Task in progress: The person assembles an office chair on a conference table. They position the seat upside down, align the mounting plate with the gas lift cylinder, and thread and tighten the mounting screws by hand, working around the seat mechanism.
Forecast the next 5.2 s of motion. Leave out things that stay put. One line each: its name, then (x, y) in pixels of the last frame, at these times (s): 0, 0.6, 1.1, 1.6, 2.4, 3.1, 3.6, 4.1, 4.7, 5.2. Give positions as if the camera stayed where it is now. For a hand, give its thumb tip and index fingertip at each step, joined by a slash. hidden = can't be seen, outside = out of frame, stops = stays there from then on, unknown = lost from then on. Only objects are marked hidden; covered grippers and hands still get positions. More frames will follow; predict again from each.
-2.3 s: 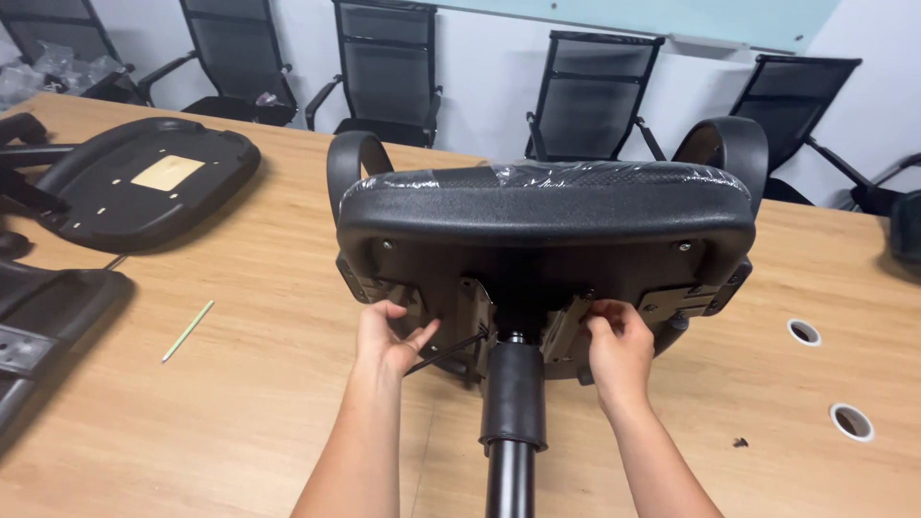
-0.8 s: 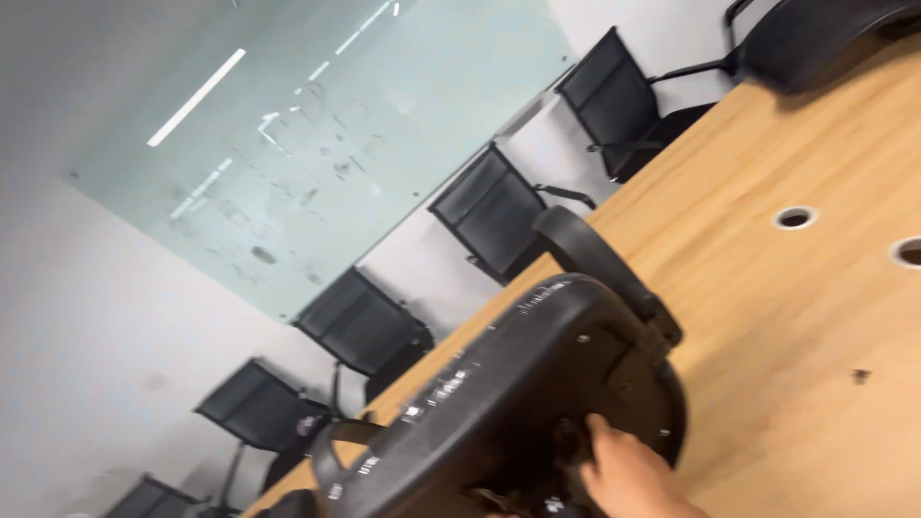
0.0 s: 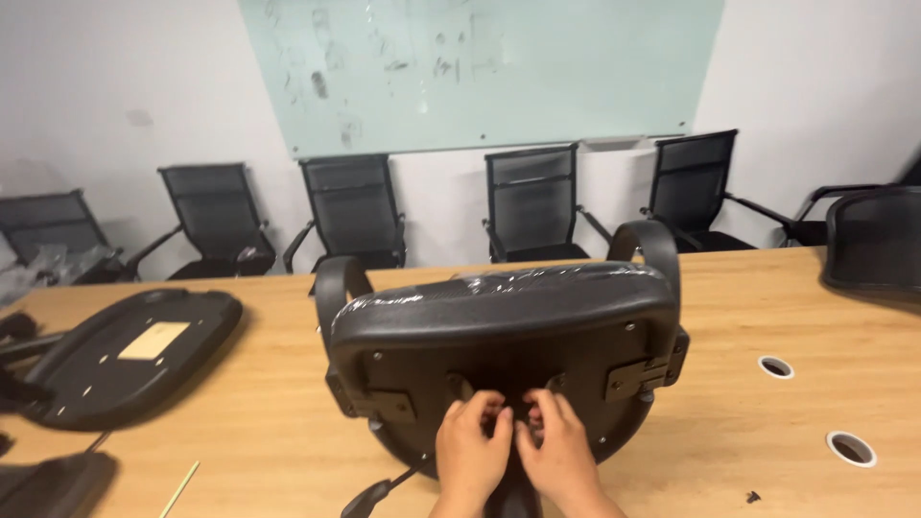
black office chair seat with armrests: (504, 353) (504, 353) (504, 353) (504, 353) (504, 353) (504, 353) (504, 353) (574, 397) (556, 394) (558, 385)
small black screw: hidden hidden hidden hidden outside hidden hidden (519, 436) (506, 437) (495, 438)
left hand: (506, 413)/(499, 404) (578, 449)/(573, 436) (449, 445)/(465, 414) outside outside/(729, 507) (656, 496)/(638, 487) (535, 449)/(526, 457) (453, 406)/(452, 418) (403, 422)/(421, 441) (381, 448)/(421, 443)
right hand: (520, 421)/(529, 396) (585, 466)/(578, 450) outside/(725, 508) outside outside (662, 489)/(656, 487) (534, 468)/(529, 459) (519, 443)/(518, 430) (503, 448)/(503, 441) (500, 446)/(499, 434)

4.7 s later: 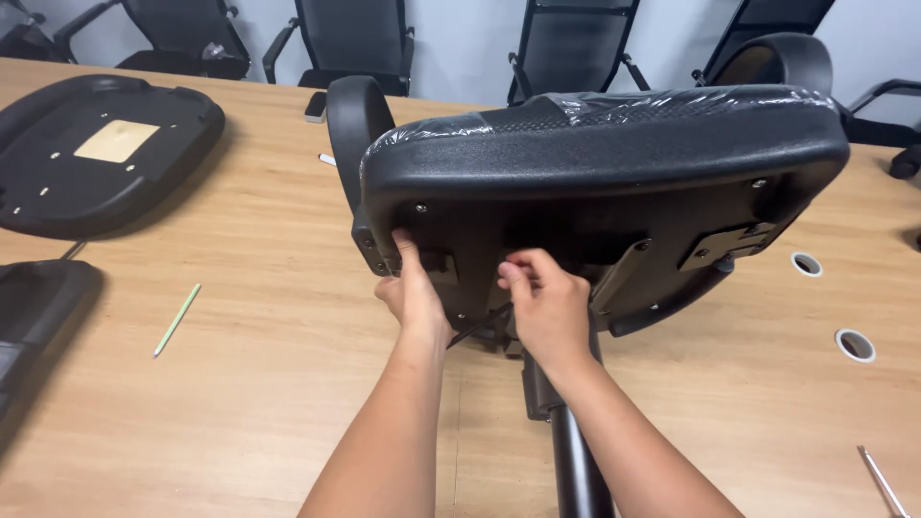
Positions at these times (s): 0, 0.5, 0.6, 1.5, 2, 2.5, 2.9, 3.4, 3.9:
black office chair seat with armrests: (590, 209) (594, 207) (594, 204) (595, 187) (599, 193) stops
left hand: (399, 227)/(417, 252) (372, 255)/(415, 259) (369, 241)/(409, 239) (349, 182)/(386, 161) (339, 208)/(388, 195) (358, 193)/(345, 208) (405, 191)/(368, 123) (431, 203)/(363, 152) (469, 204)/(447, 112)
right hand: (512, 264)/(512, 258) (508, 262)/(508, 251) (508, 262)/(507, 252) (509, 251)/(512, 244) (514, 246)/(525, 235) (511, 247)/(522, 237) (512, 249)/(520, 237) (514, 246)/(521, 232) (516, 244)/(515, 231)

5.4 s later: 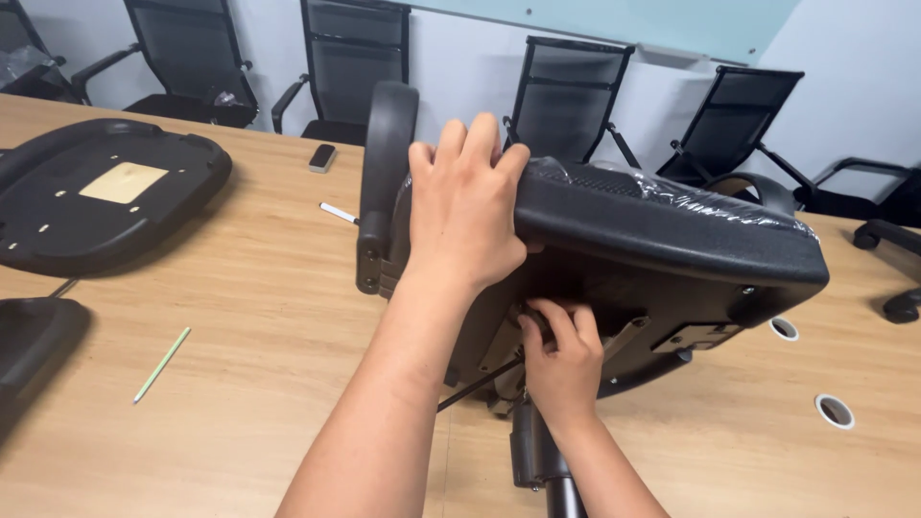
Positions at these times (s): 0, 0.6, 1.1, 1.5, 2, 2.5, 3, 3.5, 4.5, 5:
left hand: (510, 231)/(516, 175) (503, 224)/(525, 174) (516, 231)/(530, 175) (521, 235)/(530, 178) (526, 238)/(533, 178) (523, 238)/(531, 177) (519, 236)/(532, 179) (515, 235)/(529, 177) (522, 238)/(537, 178) (531, 244)/(538, 183)
right hand: (524, 318)/(530, 302) (525, 318)/(532, 317) (527, 316)/(533, 320) (522, 310)/(509, 322) (534, 316)/(515, 318) (534, 316)/(507, 312) (527, 311)/(511, 314) (532, 316)/(516, 321) (537, 316)/(514, 315) (534, 310)/(516, 311)

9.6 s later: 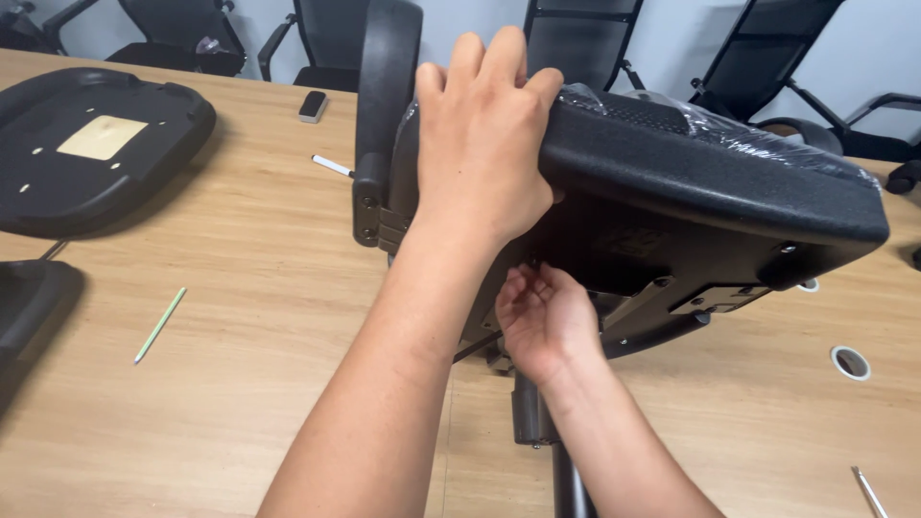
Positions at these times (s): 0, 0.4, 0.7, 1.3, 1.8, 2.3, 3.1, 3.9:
left hand: (529, 173)/(551, 94) (525, 169)/(551, 95) (521, 165)/(551, 97) (524, 169)/(551, 97) (523, 168)/(554, 98) (512, 156)/(550, 92) (537, 169)/(564, 91) (535, 174)/(562, 96)
right hand: (547, 265)/(524, 267) (545, 259)/(512, 253) (546, 265)/(511, 265) (542, 262)/(524, 262) (536, 271)/(517, 269) (531, 274)/(544, 284) (544, 262)/(523, 265) (542, 269)/(529, 264)

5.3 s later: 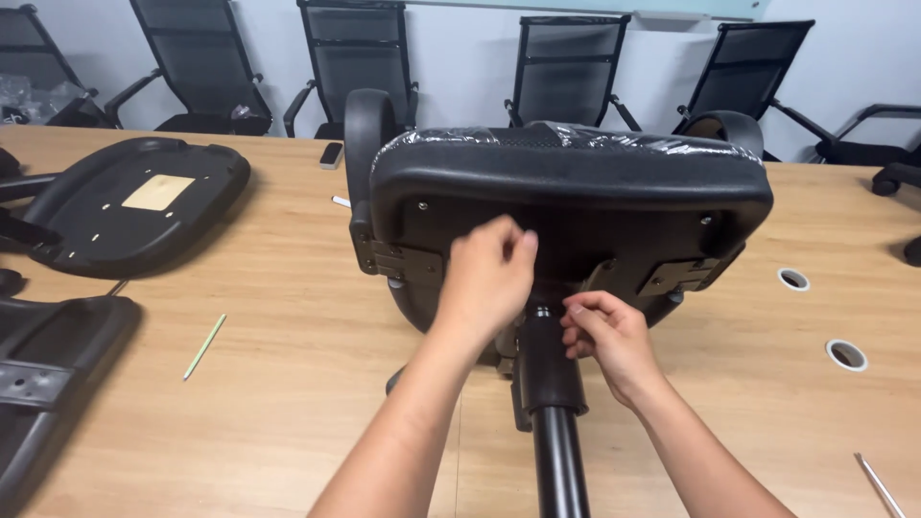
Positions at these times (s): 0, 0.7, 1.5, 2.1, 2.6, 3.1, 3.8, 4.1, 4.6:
small black screw: hidden (540, 322) (523, 315) hidden hidden hidden hidden hidden hidden
small black screw: hidden hidden (552, 314) (565, 320) (572, 323) (570, 315) (565, 322) stops
left hand: (527, 234)/(522, 254) (536, 331)/(544, 313) (539, 312)/(523, 318) (510, 338)/(514, 343) (511, 334)/(510, 336) (511, 334)/(515, 338) (507, 336)/(509, 339) stops
right hand: (576, 307)/(565, 305) (551, 332)/(546, 317) (552, 325)/(553, 314) (617, 321)/(613, 318) (580, 327)/(579, 328) (580, 315)/(580, 320) (575, 322)/(578, 323) (577, 322)/(574, 327) (577, 325)/(564, 327)

